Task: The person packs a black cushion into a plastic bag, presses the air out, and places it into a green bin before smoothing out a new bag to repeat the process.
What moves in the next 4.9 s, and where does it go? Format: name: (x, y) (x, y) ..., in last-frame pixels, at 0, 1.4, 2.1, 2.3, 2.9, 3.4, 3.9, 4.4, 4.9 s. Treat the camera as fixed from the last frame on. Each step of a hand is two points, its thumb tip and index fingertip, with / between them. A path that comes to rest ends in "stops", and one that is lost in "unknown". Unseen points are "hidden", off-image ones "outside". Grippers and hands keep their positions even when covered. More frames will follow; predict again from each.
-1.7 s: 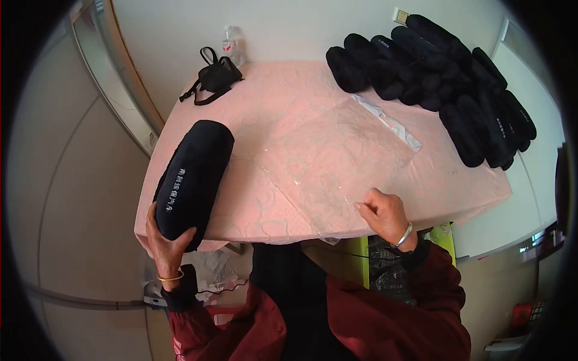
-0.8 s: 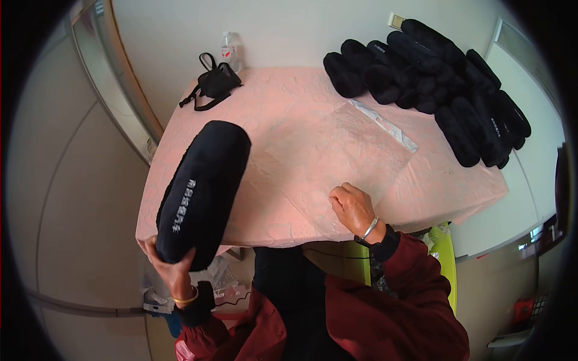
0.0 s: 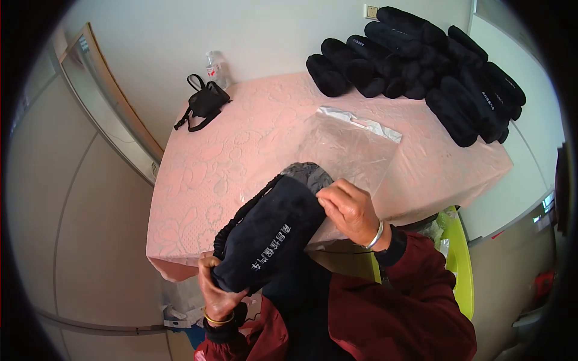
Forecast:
black cushion with white lettering: (271, 231) (311, 179) (327, 182) (336, 184) (333, 186) (340, 201) (336, 201) (340, 199) (348, 194)
clear plastic bag with white handle strip: (336, 167) (318, 175) (327, 180) (332, 185) (339, 188) (344, 209) (342, 207) (346, 211) (356, 202)
left hand: (246, 284)/(218, 266) (304, 229)/(270, 204) (317, 234)/(291, 208) (317, 235)/(298, 204) (299, 232)/(289, 202) (283, 245)/(287, 208) (291, 232)/(299, 196) (232, 211)/(237, 201) (358, 254)/(373, 222)
right hand: (324, 198)/(322, 195) (319, 265)/(309, 252) (308, 259)/(303, 262) (298, 260)/(293, 265) (334, 282)/(331, 278) (380, 215)/(381, 166) (367, 221)/(362, 170) (378, 220)/(374, 167) (348, 220)/(355, 170)

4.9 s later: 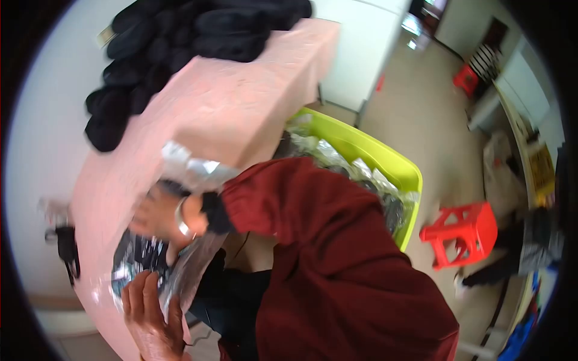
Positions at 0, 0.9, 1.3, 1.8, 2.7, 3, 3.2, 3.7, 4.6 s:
black cushion with white lettering: (149, 245) (152, 244) (149, 249) (147, 256) (165, 239) (222, 206) (270, 193) (286, 185) (263, 199)
clear plastic bag with white handle strip: (163, 242) (155, 239) (151, 248) (149, 252) (176, 225) (227, 195) (267, 184) (287, 179) (266, 195)
left hand: (173, 306)/(149, 278) (161, 304)/(118, 251) (158, 309)/(118, 264) (164, 312)/(118, 278) (170, 296)/(132, 272) (213, 271)/(179, 240) (258, 256)/(240, 224) (247, 282)/(238, 259) (226, 297)/(213, 283)
right hand: (173, 259)/(134, 223) (198, 238)/(146, 206) (198, 235)/(147, 204) unknown

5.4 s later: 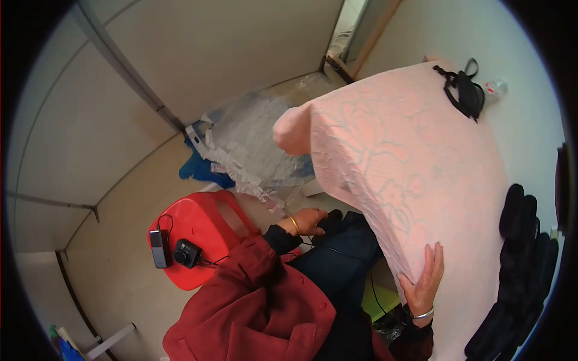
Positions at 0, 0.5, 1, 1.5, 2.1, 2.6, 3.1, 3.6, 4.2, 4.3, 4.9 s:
clear plastic bag with white handle strip: hidden hidden hidden (264, 150) (262, 164) (239, 147) (445, 191) (465, 218) (458, 247) (457, 247) (448, 230)
left hand: (321, 234)/(325, 218) (303, 230)/(301, 217) (270, 191)/(264, 186) (263, 186)/(262, 180) (266, 195)/(267, 198) (266, 151)/(259, 141) (420, 287)/(440, 285) (417, 299)/(439, 292) (416, 310)/(437, 302) (425, 312)/(447, 301) (412, 230)/(429, 189)
right hand: (410, 275)/(429, 247) (412, 267)/(427, 233) (405, 259)/(432, 236) (413, 266)/(435, 248) (394, 261)/(425, 231) (400, 271)/(421, 238) (442, 297)/(448, 269) (447, 299)/(448, 288) (455, 323)/(472, 314) (444, 313)/(464, 302) (417, 300)/(447, 285)

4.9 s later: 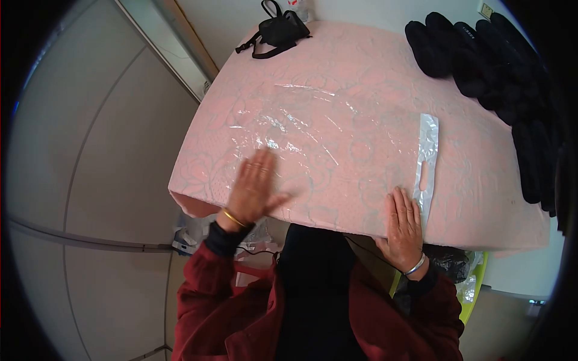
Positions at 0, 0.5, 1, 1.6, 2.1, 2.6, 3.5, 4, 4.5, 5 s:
clear plastic bag with white handle strip: (325, 158) (334, 170) (332, 168) (333, 166) (331, 174) (334, 161) (331, 160) (340, 158) stops
left hand: (289, 194)/(270, 154) (253, 210)/(227, 178) (386, 233)/(385, 191) (242, 184)/(217, 159) (386, 213)/(382, 166) (290, 174)/(273, 138) (398, 183)/(385, 140) (281, 134)/(262, 110) (353, 129)/(338, 92) (326, 123)/(309, 93)
right hand: (376, 235)/(391, 196) (410, 239)/(420, 208) (393, 233)/(408, 192) (398, 240)/(420, 197) (387, 209)/(401, 164) (392, 230)/(411, 176) (390, 172)/(398, 137) (396, 179)/(409, 144) (384, 141)/(390, 109) (392, 143)/(400, 115)

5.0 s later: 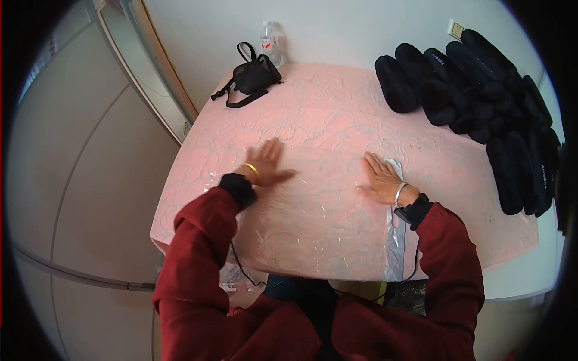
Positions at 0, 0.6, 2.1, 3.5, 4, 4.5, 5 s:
clear plastic bag with white handle strip: (307, 209) (303, 210) (314, 206) (328, 209) (326, 199) (325, 223) (312, 217)
left hand: (294, 174)/(279, 144) (230, 172)/(210, 155) (299, 278)/(296, 249) (367, 296)/(361, 248) (292, 265)/(271, 221) (274, 298)/(251, 260) (360, 298)/(355, 250)
right hand: (358, 189)/(366, 158) (390, 193)/(400, 167) (355, 276)/(355, 257) (338, 270)/(346, 242) (367, 266)/(387, 229) (364, 312)/(381, 282) (339, 273)/(350, 239)

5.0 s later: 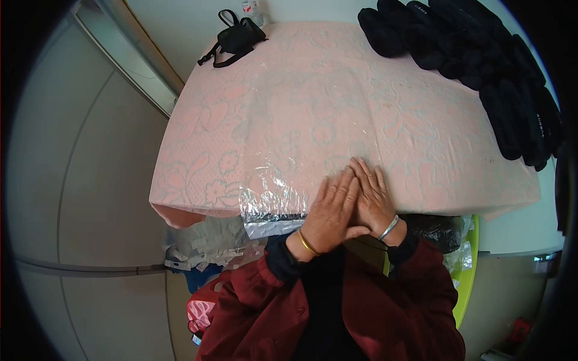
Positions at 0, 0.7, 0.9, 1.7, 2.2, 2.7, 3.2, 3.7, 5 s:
clear plastic bag with white handle strip: (309, 149) (314, 145) (316, 157) (313, 158) (314, 155) (320, 173) (316, 167) (317, 162) (317, 176)
left hand: (370, 231)/(357, 178) (286, 203)/(260, 163) (287, 228)/(263, 185) (361, 235)/(356, 180) (289, 219)/(262, 160) (286, 251)/(264, 199) (357, 228)/(342, 175) (276, 188)/(250, 151) (287, 193)/(263, 154)
right hand: (344, 209)/(350, 169) (360, 231)/(374, 177) (365, 251)/(379, 211) (338, 213)/(339, 169) (358, 218)/(368, 163) (368, 251)/(380, 208) (326, 222)/(331, 175) (355, 218)/(368, 161) (360, 216)/(377, 162)

